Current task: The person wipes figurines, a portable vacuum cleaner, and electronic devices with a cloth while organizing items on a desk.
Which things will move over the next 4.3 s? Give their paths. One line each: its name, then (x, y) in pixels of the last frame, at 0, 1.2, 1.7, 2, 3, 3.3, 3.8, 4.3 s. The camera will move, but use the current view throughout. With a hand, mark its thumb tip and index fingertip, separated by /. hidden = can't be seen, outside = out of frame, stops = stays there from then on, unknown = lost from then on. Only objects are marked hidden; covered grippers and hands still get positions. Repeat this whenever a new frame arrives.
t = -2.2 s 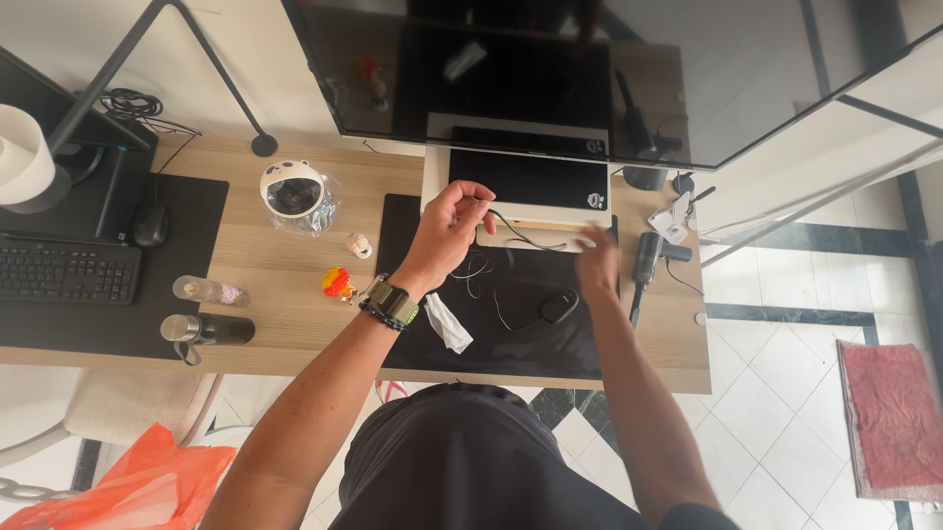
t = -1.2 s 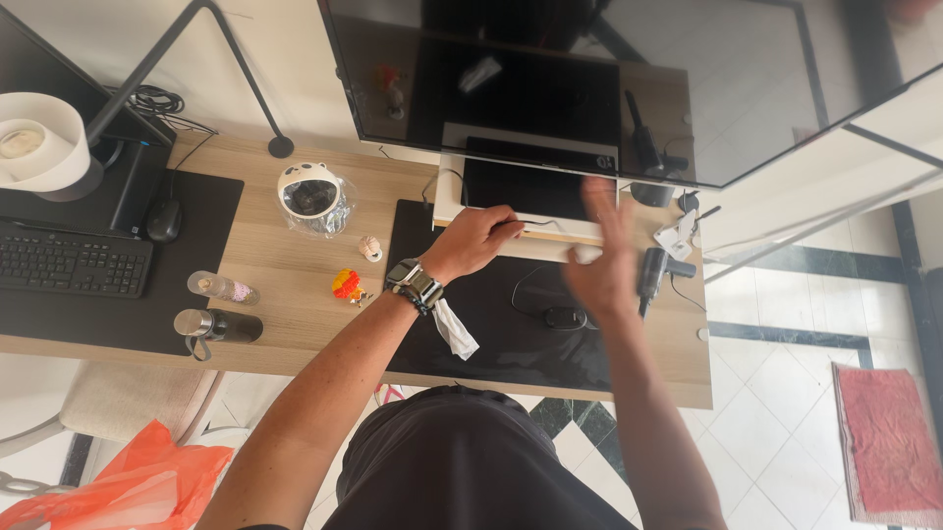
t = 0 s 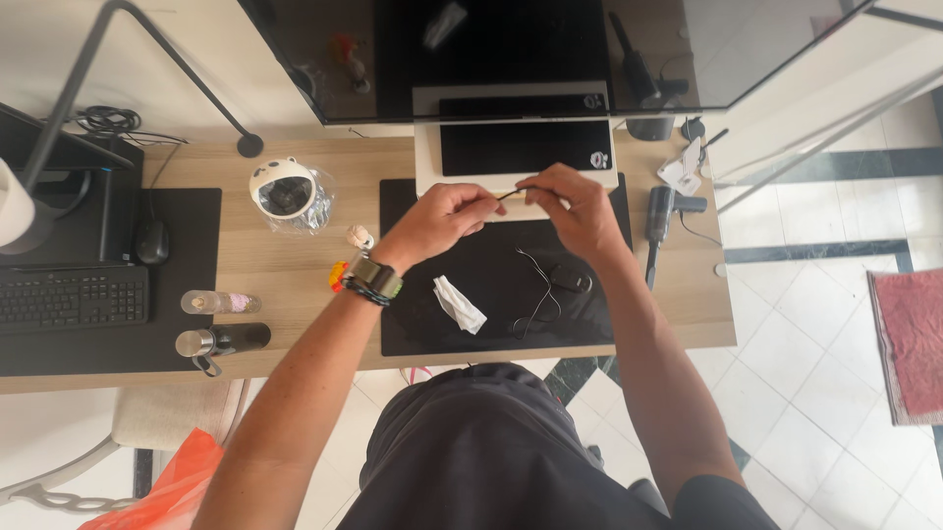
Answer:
green and black wired mouse: (572, 280) (585, 290) (567, 288) (578, 290) (594, 288) (565, 299) (518, 317) (489, 291)
left hand: (497, 205)/(502, 218) (517, 230)/(546, 208) (469, 156)/(519, 133) (516, 230)/(540, 219) (537, 242)/(573, 223) (479, 136)/(537, 83) (579, 246)/(608, 254) (453, 111)/(510, 61)
right hand: (527, 196)/(518, 182) (558, 221)/(552, 215) (516, 239)/(504, 237) (565, 257)/(555, 248) (594, 187)/(582, 183) (524, 226)/(518, 239) (629, 208)/(626, 195) (507, 280)/(499, 309)

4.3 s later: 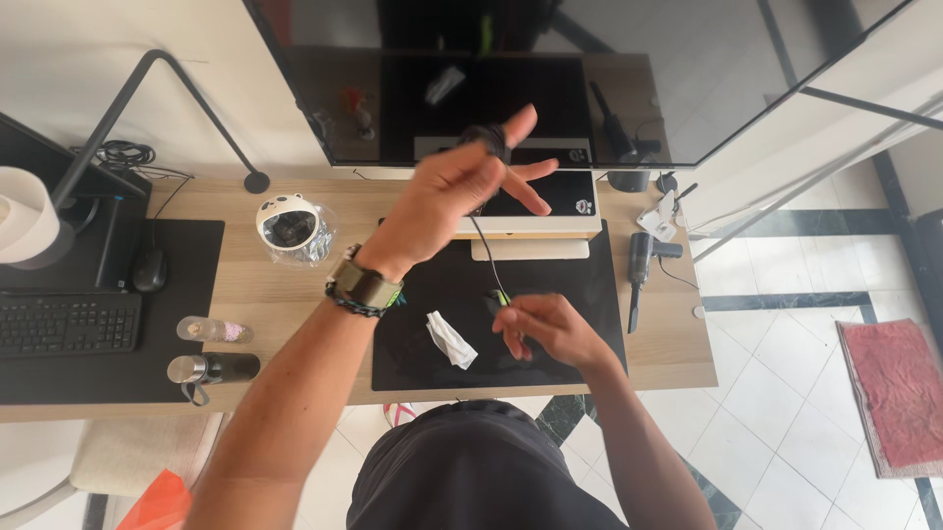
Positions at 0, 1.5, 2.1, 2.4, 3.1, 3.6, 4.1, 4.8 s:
green and black wired mouse: (498, 305) (544, 288) (507, 339) (509, 345) (502, 332) (453, 294) (450, 231) (435, 239)
wooden organizer drawer: (513, 236) (513, 236) (513, 236) (513, 236) (513, 236) (514, 200) (504, 200) (514, 220)
left hand: (477, 147)/(523, 111) (506, 311)/(501, 338) (488, 304)/(475, 332) (488, 321)/(472, 337) (484, 310)/(469, 339) (444, 294)/(440, 329) (437, 236)/(429, 267) (419, 242)/(409, 270)
right hand: (512, 300)/(503, 326) (521, 303)/(518, 291) (503, 328)/(493, 306) (501, 325)/(493, 310) (484, 327)/(476, 313) (512, 260)/(513, 225) (507, 256)/(507, 222) (503, 283)/(508, 286)

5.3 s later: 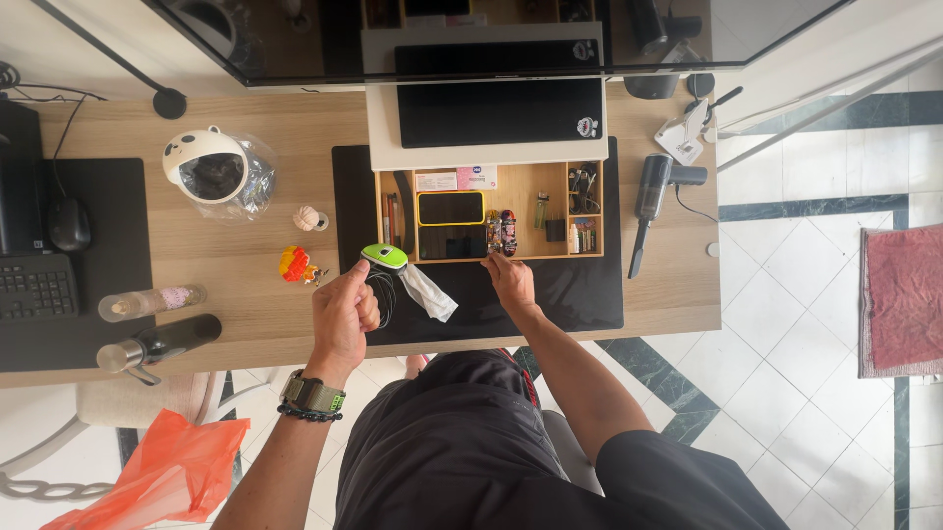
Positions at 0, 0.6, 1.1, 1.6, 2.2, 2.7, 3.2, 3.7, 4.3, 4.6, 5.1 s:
green and black wired mouse: (385, 258) (411, 258) (428, 257) (429, 252) (431, 257) (433, 260) (428, 261) (433, 263) (375, 284) (346, 305) (327, 313)
wooden organizer drawer: (491, 212) (493, 211) (493, 211) (493, 211) (493, 211) (493, 211) (493, 211) (493, 211) (493, 211) (474, 218) (468, 213)
left hand: (358, 266)/(350, 304) (387, 262)/(373, 299) (401, 262)/(390, 298) (403, 260)/(392, 295) unknown
right hand: (484, 260)/(492, 261) (526, 244)/(526, 240) (584, 208)/(584, 201) (603, 212)/(597, 199) (615, 245)/(613, 240) (606, 245)/(605, 229) (598, 244)/(595, 233) (574, 228)/(579, 224) (493, 277)/(495, 290) (490, 263)/(482, 265) (490, 254)/(481, 257)

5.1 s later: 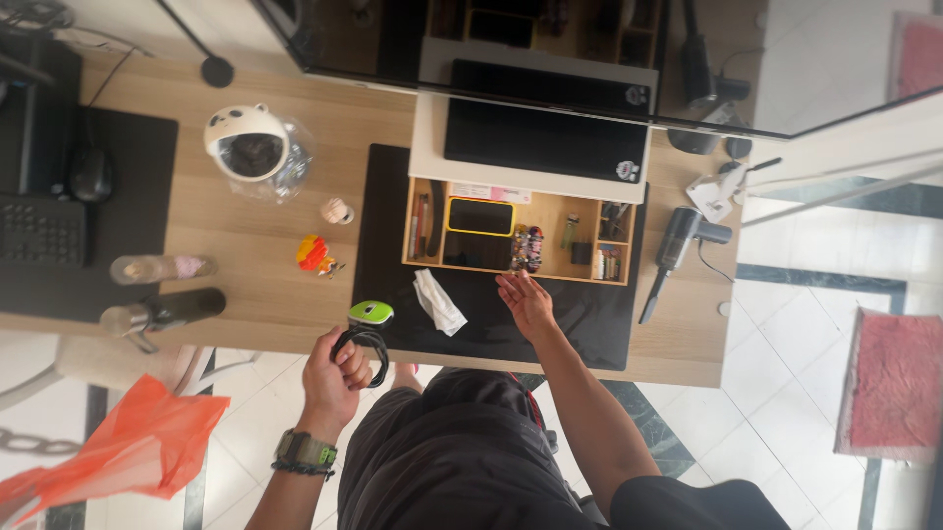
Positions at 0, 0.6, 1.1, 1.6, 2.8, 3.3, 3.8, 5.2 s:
green and black wired mouse: (370, 314) (376, 318) (378, 320) (383, 315) (515, 392) (521, 380) (500, 389) (486, 281)
wooden organizer drawer: (519, 231) (525, 205) (525, 192) (533, 201) stops
left hand: (335, 327)/(335, 363) (339, 332)/(341, 366) (341, 334)/(342, 367) (348, 327)/(346, 362) (489, 359)/(490, 365) (464, 322)/(461, 353) (448, 317)/(432, 353) (463, 276)/(446, 221)
right hand: (525, 271)/(514, 272) (532, 220)/(521, 219) (536, 194)/(525, 192) (539, 198)/(531, 194) (491, 360)/(483, 361) (507, 345)/(481, 364) (471, 375)/(468, 375) (467, 237)/(468, 252)

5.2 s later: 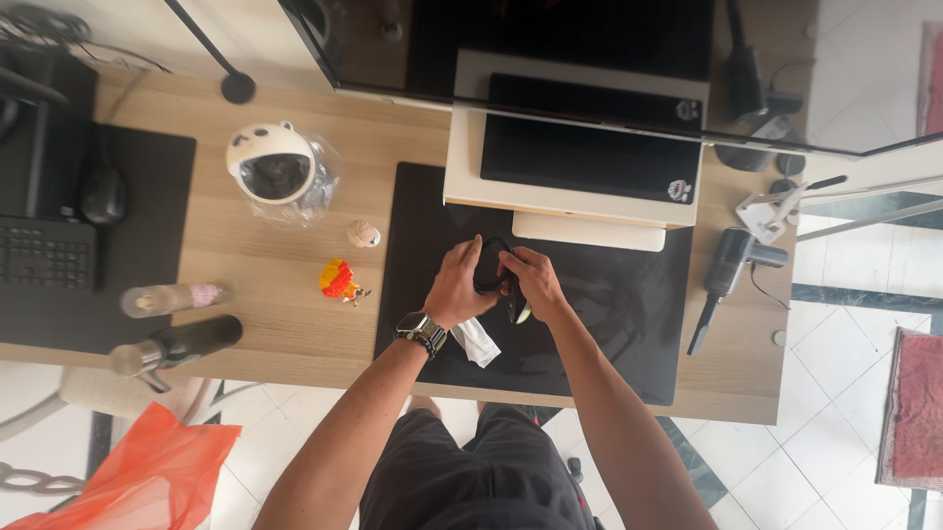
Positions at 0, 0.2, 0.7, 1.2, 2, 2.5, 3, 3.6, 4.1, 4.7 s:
green and black wired mouse: (517, 300) (506, 287) (497, 255) (502, 256) (501, 239) (503, 233) stops
white wiping cloth: (476, 342) (476, 342) (476, 342) (476, 342) (476, 342) (476, 342) (476, 342) (476, 342) (460, 358) (457, 347)
orange and yellow haired figurine: (340, 281) (340, 281) (340, 281) (340, 281) (340, 281) (340, 281) (340, 281) (340, 281) (340, 281) (342, 323)
left hand: (496, 296)/(478, 237) (491, 276)/(469, 230) (476, 255)/(458, 221) (472, 254)/(457, 215) (475, 227)/(453, 209) (473, 222)/(450, 208) (439, 247)/(428, 236) (460, 351)/(450, 335) (347, 335)/(318, 331) (316, 325)/(344, 292)
right hand: (502, 254)/(502, 270) (492, 240)/(493, 255) (479, 249)/(495, 233) (484, 260)/(494, 240) (487, 243)/(500, 226) (485, 231)/(506, 217) (512, 268)/(522, 256) (489, 370)/(501, 350) (483, 385)/(471, 378) (466, 361)/(459, 345)

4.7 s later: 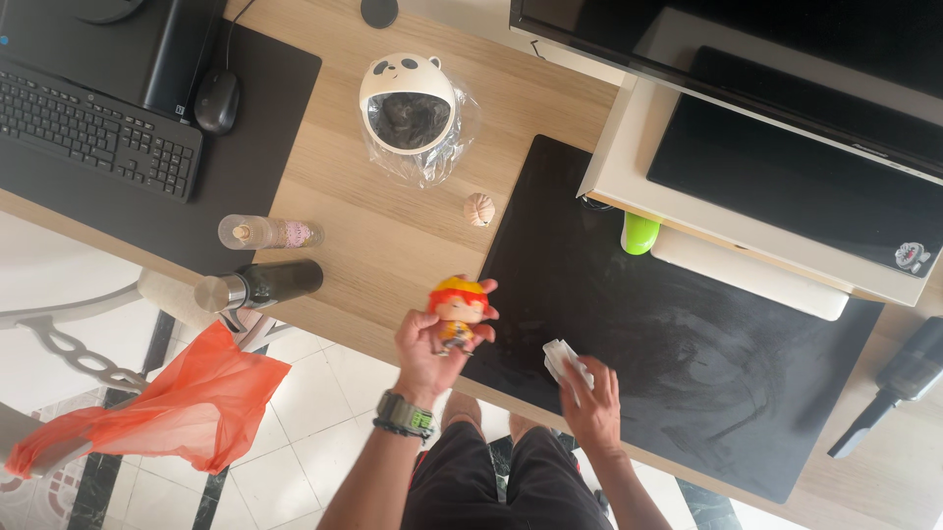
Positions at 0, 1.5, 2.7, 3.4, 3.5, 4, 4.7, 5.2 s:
white wiping cloth: (567, 365) outside outside outside outside outside outside outside
orange and yellow haired figurine: (458, 311) outside outside outside outside outside outside hidden
left hand: (434, 308)/(465, 276) outside outside outside outside outside outside unknown
right hand: (568, 380)/(566, 361) outside outside outside outside outside unknown

